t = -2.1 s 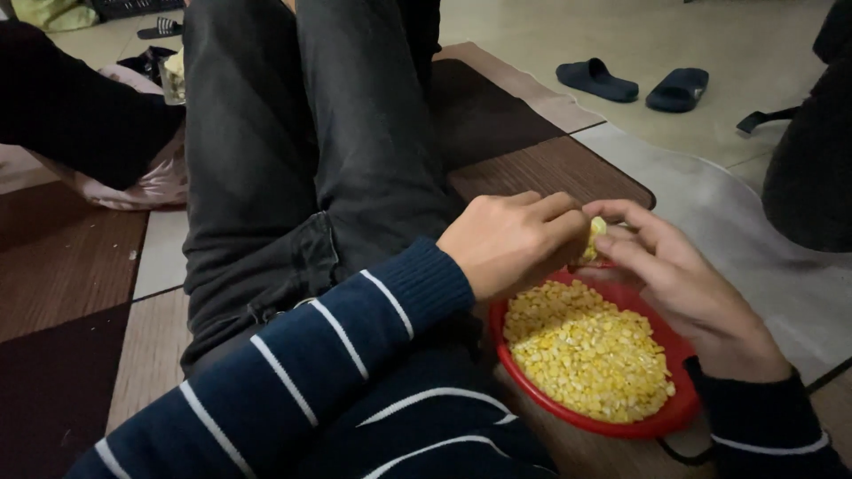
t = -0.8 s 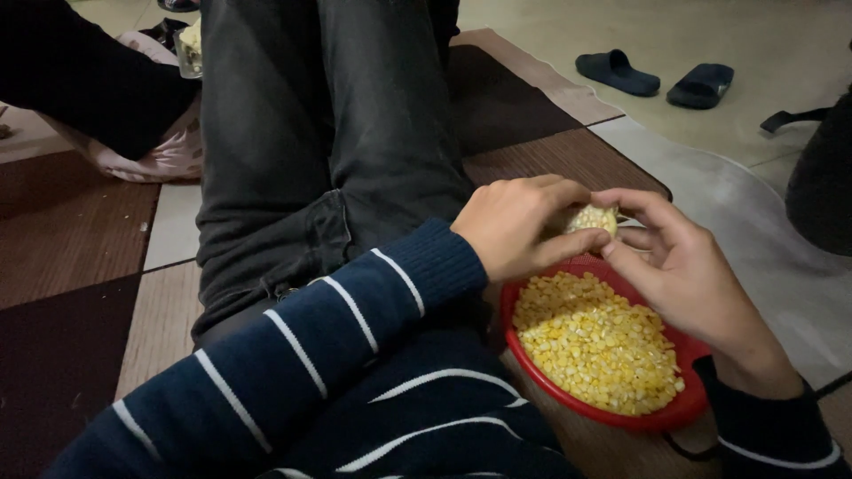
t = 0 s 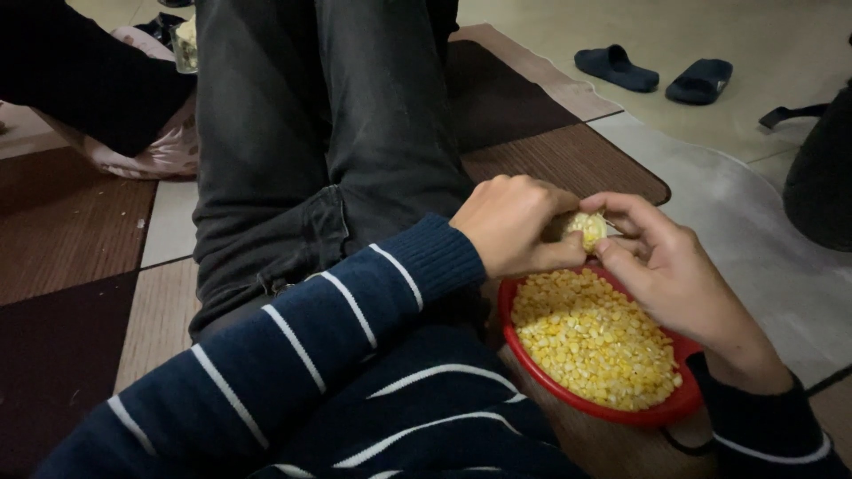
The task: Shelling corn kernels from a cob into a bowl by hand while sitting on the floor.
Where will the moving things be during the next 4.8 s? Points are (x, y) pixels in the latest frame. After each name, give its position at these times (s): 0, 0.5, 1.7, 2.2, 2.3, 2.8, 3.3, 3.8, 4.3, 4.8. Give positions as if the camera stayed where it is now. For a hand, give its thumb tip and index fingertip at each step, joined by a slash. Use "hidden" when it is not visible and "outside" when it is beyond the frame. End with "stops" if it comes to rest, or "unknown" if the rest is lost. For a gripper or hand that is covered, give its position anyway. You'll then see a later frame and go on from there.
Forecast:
left hand: (576, 245)/(564, 218) (578, 238)/(579, 210) (566, 228)/(572, 194) (578, 236)/(565, 201) (583, 237)/(560, 207) (579, 250)/(547, 230) (562, 220)/(562, 216) (591, 235)/(562, 226) (580, 243)/(557, 236) (582, 250)/(554, 246)
right hand: (602, 252)/(584, 204) (611, 251)/(587, 202) (609, 228)/(589, 178) (602, 238)/(579, 192) (597, 242)/(575, 192) (591, 248)/(571, 200) (597, 239)/(579, 194) (604, 246)/(585, 200) (603, 245)/(582, 201) (599, 253)/(575, 211)

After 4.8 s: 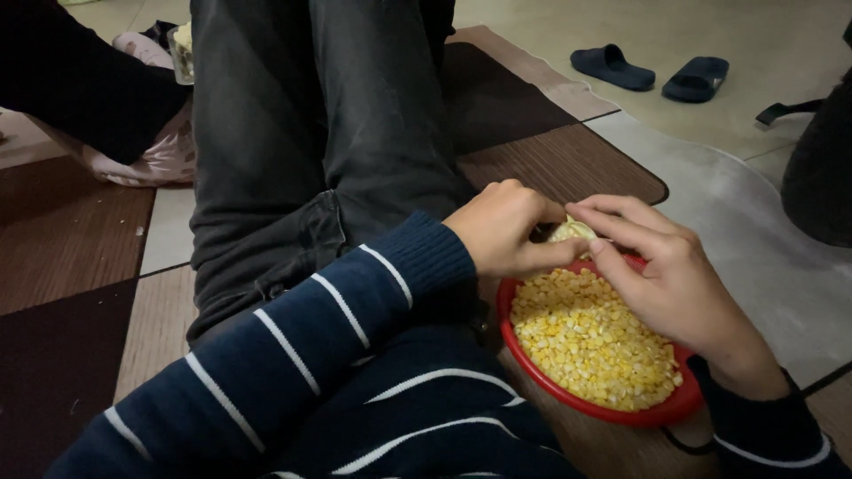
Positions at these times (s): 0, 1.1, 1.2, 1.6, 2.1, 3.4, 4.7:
partly shelled corn cob piece: (571, 237) (578, 232) (585, 230) (584, 235) (584, 238) (590, 231) (575, 228)
left hand: (579, 249)/(552, 244) (558, 228)/(556, 212) (564, 231)/(565, 214) (563, 237)/(574, 221) (558, 246)/(568, 219) (570, 235)/(580, 217) (575, 245)/(567, 221)
right hand: (597, 251)/(572, 210) (598, 243)/(583, 202) (604, 241)/(589, 200) (601, 242)/(588, 206) (601, 243)/(590, 207) (602, 240)/(590, 195) (598, 236)/(582, 201)

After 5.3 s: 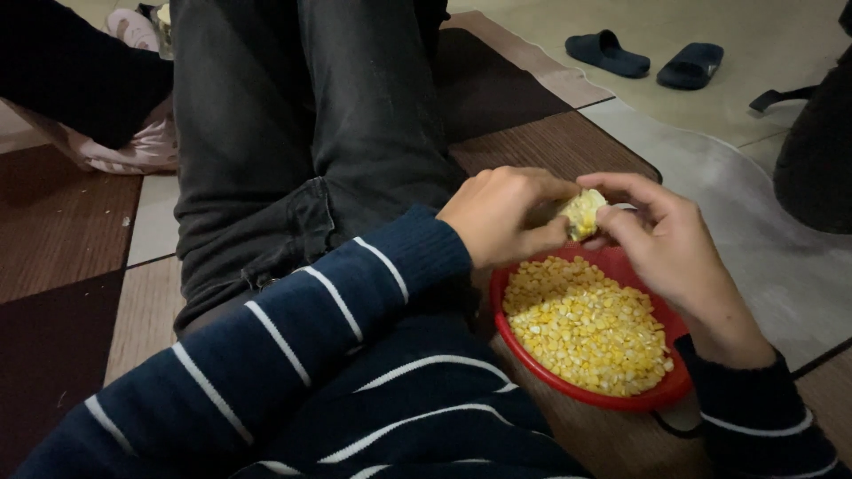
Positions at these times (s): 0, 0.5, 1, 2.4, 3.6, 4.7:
partly shelled corn cob piece: (579, 214) (592, 206) (569, 208) (572, 214) (592, 219) (583, 231)
left hand: (561, 227)/(566, 193) (570, 234)/(580, 200) (569, 228)/(563, 194) (563, 220)/(547, 217) (562, 234)/(554, 218) (561, 236)/(554, 216)
right hand: (601, 217)/(583, 182) (613, 197)/(593, 174) (572, 243)/(564, 174) (594, 216)/(568, 182) (619, 217)/(597, 185) (605, 222)/(578, 198)

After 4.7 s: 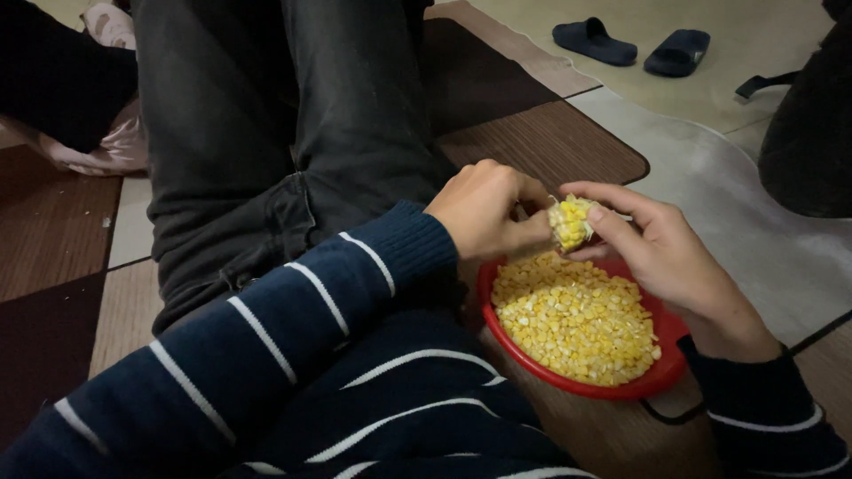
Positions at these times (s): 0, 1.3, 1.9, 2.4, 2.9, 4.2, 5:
partly shelled corn cob piece: (568, 224) (564, 229) (602, 226) (655, 254) (708, 232) (622, 222) (621, 253)
left hand: (547, 230)/(539, 209) (540, 254)/(548, 221) (511, 235)/(510, 222) (510, 218)/(509, 229) (472, 231)/(470, 227) (633, 239)/(607, 218) (622, 264)/(609, 257)
right hand: (590, 214)/(563, 191) (588, 216)/(567, 194) (637, 202)/(616, 180) (703, 215)/(662, 213) (757, 187)/(712, 198) (651, 207)/(638, 197) (649, 240)/(624, 229)

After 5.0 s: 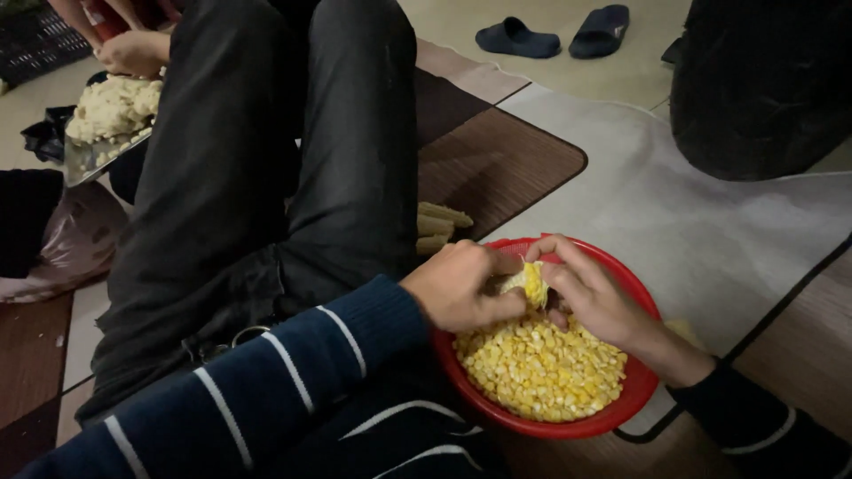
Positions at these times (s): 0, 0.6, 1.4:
partly shelled corn cob piece: (523, 285) (525, 287) (531, 260)
left hand: (518, 301)/(513, 291) (510, 298)/(506, 287) (507, 297)/(505, 272)
right hand: (548, 266)/(528, 257) (547, 265)/(532, 265) (557, 238)/(548, 246)

